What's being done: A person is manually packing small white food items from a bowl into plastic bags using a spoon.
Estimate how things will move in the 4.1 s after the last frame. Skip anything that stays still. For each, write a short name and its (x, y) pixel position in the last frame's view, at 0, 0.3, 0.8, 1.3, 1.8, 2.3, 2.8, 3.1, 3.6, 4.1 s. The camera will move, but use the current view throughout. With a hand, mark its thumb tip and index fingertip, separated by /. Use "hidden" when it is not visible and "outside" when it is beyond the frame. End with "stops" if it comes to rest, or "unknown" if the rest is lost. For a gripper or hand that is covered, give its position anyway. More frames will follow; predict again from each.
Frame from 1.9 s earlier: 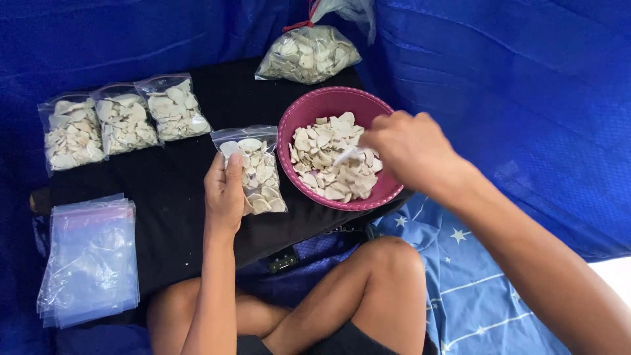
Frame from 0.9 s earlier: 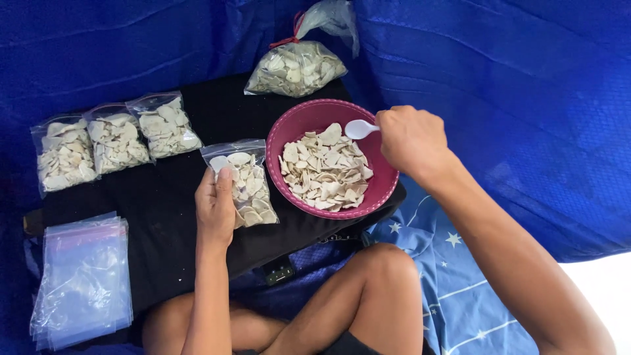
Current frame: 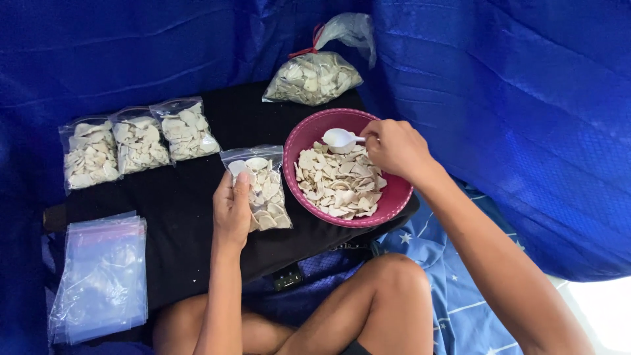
white plastic spoon: (355, 139) (317, 130) (292, 134) (386, 153) (339, 140) (371, 177) (350, 164) (341, 173) (351, 194) (372, 176)
left hand: (246, 176)/(252, 161) (255, 178)/(256, 162) (260, 181)/(263, 172) (255, 178)/(260, 169) (254, 176)/(261, 170) (254, 175)/(261, 167) (255, 175)/(262, 168) stops
right hand: (374, 141)/(365, 143) (346, 131)/(335, 130) (314, 128)/(312, 132) (405, 147)/(405, 150) (358, 138)/(355, 142) (385, 176)/(379, 181) (366, 165)/(361, 170) (361, 189)/(351, 179) (365, 193)/(362, 189) (376, 186)/(369, 171)

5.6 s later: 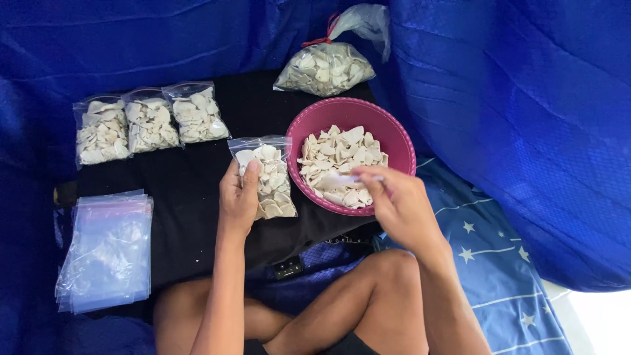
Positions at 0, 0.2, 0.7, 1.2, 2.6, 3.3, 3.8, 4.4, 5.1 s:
small zip bag of white chips: (266, 177) (266, 177) (265, 178) (267, 179) (269, 180) (273, 181) (273, 183) (271, 180) (260, 164)
white plastic spoon: (351, 179) (370, 157) (343, 144) (334, 145) (325, 116) (363, 175) stops
left hand: (260, 162)/(269, 158) (259, 162)/(267, 157) (259, 162)/(265, 157) (258, 163)/(269, 161) (264, 168)/(271, 168) (267, 170)/(273, 169) (273, 170)/(275, 180) (268, 166)/(274, 162) (249, 149)/(256, 157)
right hand: (366, 177)/(352, 173) (394, 155)/(383, 149) (367, 134)/(358, 133) (351, 130)/(343, 131) (363, 103)/(351, 100) (326, 128)/(323, 101) (275, 151)/(277, 156) (290, 139)/(289, 137) (315, 196)/(297, 194)

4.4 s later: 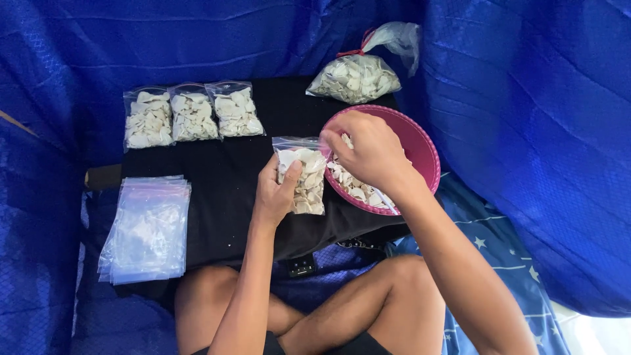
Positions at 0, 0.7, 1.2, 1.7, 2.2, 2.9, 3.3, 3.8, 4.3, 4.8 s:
small zip bag of white chips: (302, 176) (292, 160) (288, 166) (291, 181) (289, 184) (287, 182) (293, 174) (284, 138) (292, 140) (291, 142)
left hand: (302, 162)/(305, 159) (285, 145)/(289, 154) (282, 160)/(286, 153) (290, 166)/(285, 152) (304, 157)/(289, 162) (287, 152)/(275, 157) (255, 151)/(268, 166) (239, 143)/(275, 160) (247, 129)/(269, 148) (249, 133)/(259, 168)
right hand: (326, 138)/(325, 136) (346, 193)/(330, 190) (283, 200)/(292, 164) (291, 210)/(288, 186) (283, 210)/(285, 193) (286, 208)/(287, 188) (292, 197)/(293, 182) (282, 159)/(286, 146) (291, 155)/(292, 150) (289, 158)/(291, 151)

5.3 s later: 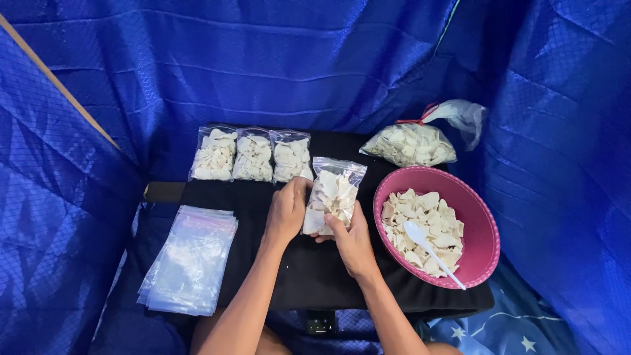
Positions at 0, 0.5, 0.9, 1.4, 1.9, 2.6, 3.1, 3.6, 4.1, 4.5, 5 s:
small zip bag of white chips: (333, 197) (334, 199) (307, 193) (316, 198) (312, 198) (334, 212) (332, 222) (329, 219) (323, 208) (351, 206) (356, 220)
white plastic spoon: (431, 251) (431, 251) (431, 251) (431, 251) (431, 251) (431, 251) (431, 251) (431, 251) (431, 251) (431, 251) (455, 213)
left hand: (298, 183)/(312, 194) (309, 191)/(318, 193) (307, 195)/(301, 186) (308, 197)/(307, 187) (302, 195)/(305, 186) (337, 216)/(333, 204) (340, 224)/(336, 217) (334, 220)/(334, 206) (321, 199)/(322, 192) (353, 194)/(354, 185) (364, 213)/(363, 206)
right hand: (328, 211)/(331, 204) (326, 213)/(328, 205) (341, 218)/(334, 202) (339, 234)/(343, 205) (329, 254)/(336, 223) (354, 204)/(359, 182) (358, 202)/(352, 206) (359, 202)/(353, 209) (369, 205)/(360, 196) (434, 213)/(431, 200) (468, 228)/(458, 225)

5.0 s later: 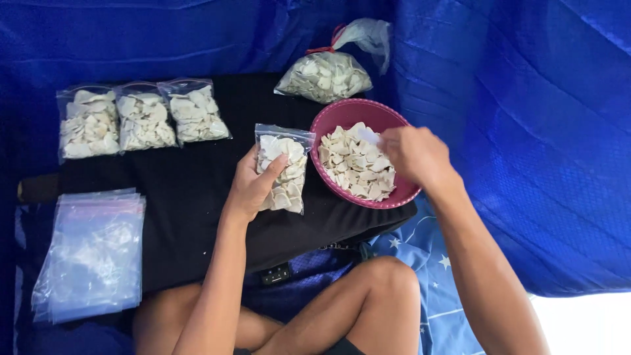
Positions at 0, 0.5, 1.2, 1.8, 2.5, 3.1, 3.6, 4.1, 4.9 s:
white plastic spoon: (377, 139) (363, 150) (368, 149) (386, 143) (400, 175) (413, 123) (392, 136) (357, 167) (375, 145)
right hand: (390, 150)/(381, 150) (373, 154)/(368, 156) (382, 150)/(378, 149) (404, 143)/(399, 145) (412, 170)/(414, 173) (431, 126)/(431, 130) (411, 141)/(408, 141) (366, 166)/(362, 176) (389, 142)/(384, 146)

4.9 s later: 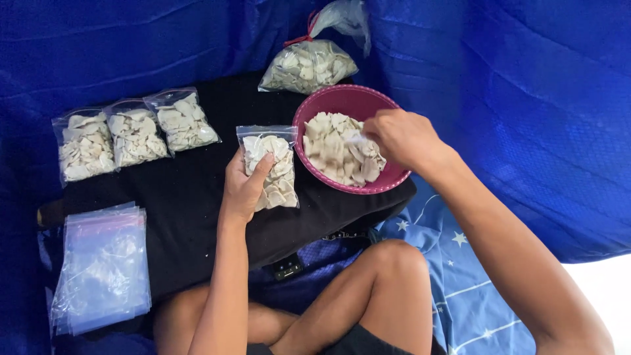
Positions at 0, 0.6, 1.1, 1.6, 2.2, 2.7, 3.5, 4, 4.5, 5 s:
small zip bag of white chips: (269, 168) (269, 167) (270, 168) (269, 168) (268, 169) (267, 168) (268, 165) (229, 182) (227, 190) (222, 196)
white plastic spoon: (361, 137) (356, 140) (367, 134) (371, 117) (358, 151) (401, 148) (377, 163) (386, 167) stops
left hand: (275, 157)/(272, 147) (274, 156)/(271, 145) (276, 157)/(273, 149) (275, 157)/(271, 148) (275, 158)/(272, 148) (275, 156)/(271, 151) (274, 154)/(270, 147) (229, 172)/(227, 170) (185, 161)/(177, 138) (208, 161)/(207, 164)
right hand: (375, 132)/(371, 136) (359, 142)/(352, 144) (387, 135)/(378, 138) (389, 119)/(384, 121) (369, 150)/(363, 155) (421, 139)/(426, 146) (380, 139)/(380, 132) (246, 211)/(259, 160) (228, 217)/(226, 203) (226, 220)/(225, 211)

